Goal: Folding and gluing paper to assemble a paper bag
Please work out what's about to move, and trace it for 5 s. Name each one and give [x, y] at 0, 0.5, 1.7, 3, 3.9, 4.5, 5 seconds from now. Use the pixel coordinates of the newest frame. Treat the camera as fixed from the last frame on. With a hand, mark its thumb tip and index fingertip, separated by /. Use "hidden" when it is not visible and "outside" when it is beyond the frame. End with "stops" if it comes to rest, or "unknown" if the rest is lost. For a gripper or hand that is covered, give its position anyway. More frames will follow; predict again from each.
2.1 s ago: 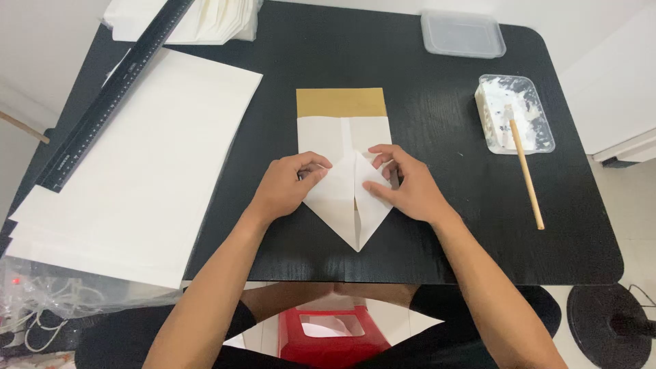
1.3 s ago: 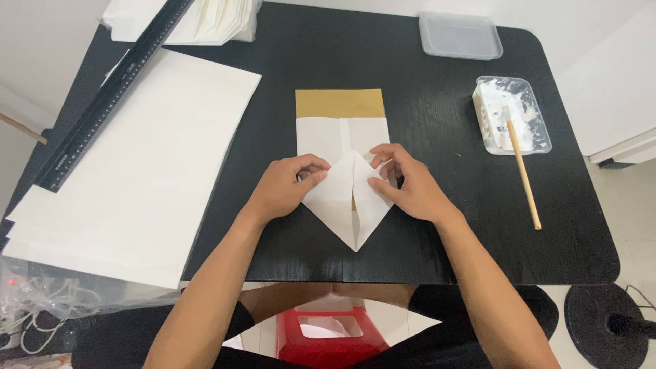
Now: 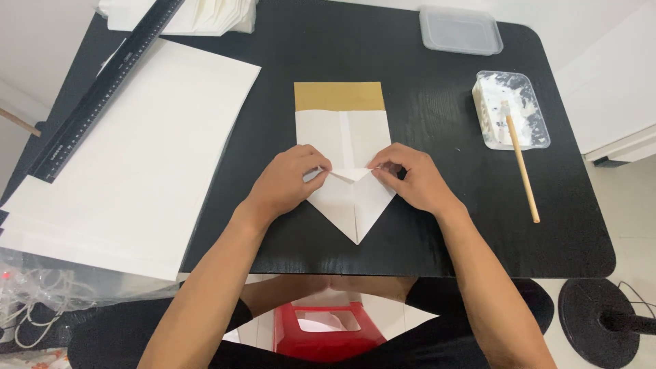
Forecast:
wooden-handled glue brush: [521, 162] [521, 162] [521, 162] [521, 162] [521, 162] [619, 100] [593, 102]
left hand: [325, 172]/[328, 172] [322, 180]/[327, 181] [335, 188]/[337, 193] [335, 184]/[331, 190] [326, 177]/[327, 174] stops
right hand: [376, 171]/[368, 167] [378, 177]/[370, 173] [375, 197]/[360, 195] [373, 197]/[359, 197] [516, 180]/[555, 139] [599, 97]/[591, 95] [581, 98]/[578, 98]

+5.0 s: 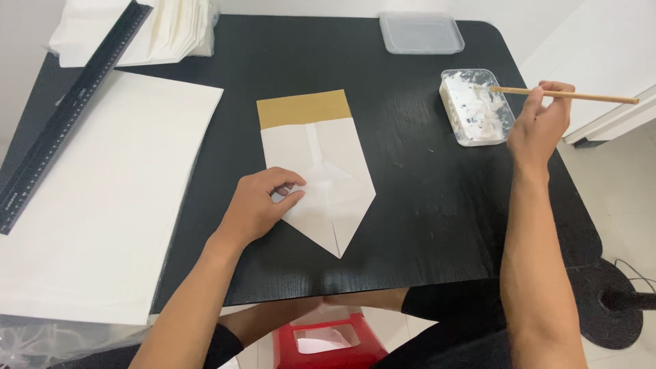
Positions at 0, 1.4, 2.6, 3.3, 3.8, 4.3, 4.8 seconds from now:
wooden-handled glue brush: [554, 93] [514, 94] [532, 82] [543, 93] [548, 95] [537, 93] [547, 94]
clear plastic tub of white glue: [477, 107] [455, 103] stops
right hand: [543, 90]/[541, 90] [498, 86]/[497, 95] [508, 79]/[505, 83] [525, 88]/[519, 88] [530, 90]/[524, 91] [518, 85]/[513, 87] [527, 84]/[523, 91]

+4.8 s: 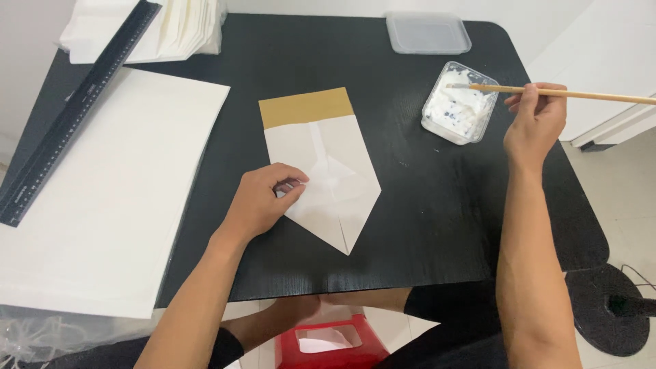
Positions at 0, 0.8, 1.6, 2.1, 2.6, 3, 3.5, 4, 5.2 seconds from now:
wooden-handled glue brush: [556, 93] [549, 96] [551, 95] [555, 97] [558, 99] [550, 100] [423, 232] [406, 234] [397, 234]
right hand: [534, 85]/[530, 91] [532, 87]/[525, 94] [533, 88]/[526, 93] [528, 101]/[522, 97] [544, 97]/[540, 98] [551, 97]/[546, 102] [416, 228]/[416, 225] [395, 229]/[395, 222] [389, 232]/[385, 220]

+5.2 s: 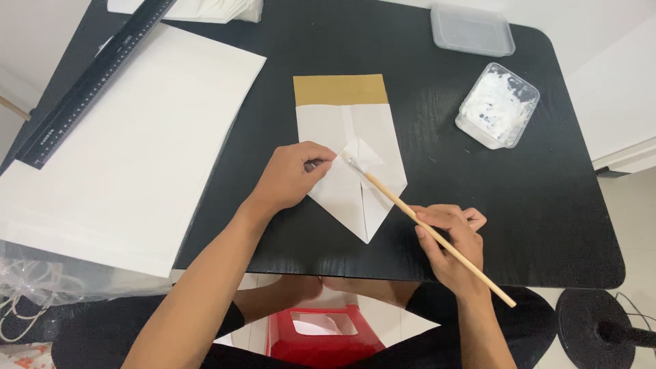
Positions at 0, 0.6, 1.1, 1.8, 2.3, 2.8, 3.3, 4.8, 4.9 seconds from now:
wooden-handled glue brush: [427, 229] [457, 213] [451, 213] [435, 220] [443, 219] [435, 226] [437, 227] [436, 228] [429, 230]
right hand: [419, 225]/[416, 213] [463, 208]/[451, 212] [452, 208]/[445, 206] [425, 215]/[428, 211] [435, 211]/[433, 206] [425, 219]/[425, 211] [425, 219]/[424, 212] [423, 219]/[419, 207] [416, 224]/[414, 211]

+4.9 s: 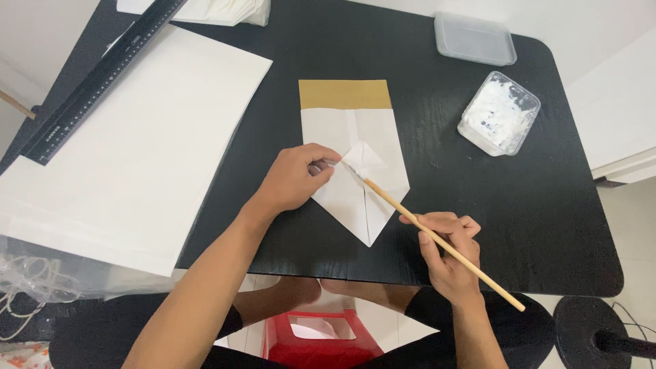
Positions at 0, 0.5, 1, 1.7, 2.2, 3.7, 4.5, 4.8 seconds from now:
wooden-handled glue brush: [432, 235] [438, 230] [434, 236] [433, 235] [439, 229] [548, 182] [595, 118] [578, 118]
right hand: [419, 229]/[417, 215] [431, 223]/[427, 214] [424, 228]/[420, 218] [422, 229]/[417, 215] [433, 224]/[428, 212] [553, 183]/[552, 174] [572, 108]/[568, 108] [556, 111]/[554, 107]

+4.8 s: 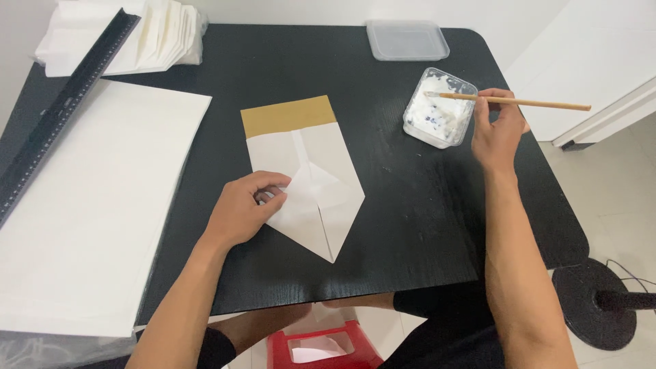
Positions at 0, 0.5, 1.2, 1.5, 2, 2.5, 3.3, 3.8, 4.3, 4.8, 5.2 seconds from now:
wooden-handled glue brush: [506, 100] [514, 102] [516, 84] [498, 65] [507, 75] [498, 80] [517, 78] [493, 87] [502, 85] [534, 84] [505, 83]
right hand: [486, 97]/[483, 94] [495, 96]/[489, 97] [488, 84]/[485, 88] [478, 74]/[469, 82] [487, 81]/[477, 79] [480, 89]/[471, 88] [493, 84]/[483, 84] [476, 89]/[466, 90] [482, 84]/[477, 89] [539, 76]/[526, 81] [520, 73]/[509, 83]

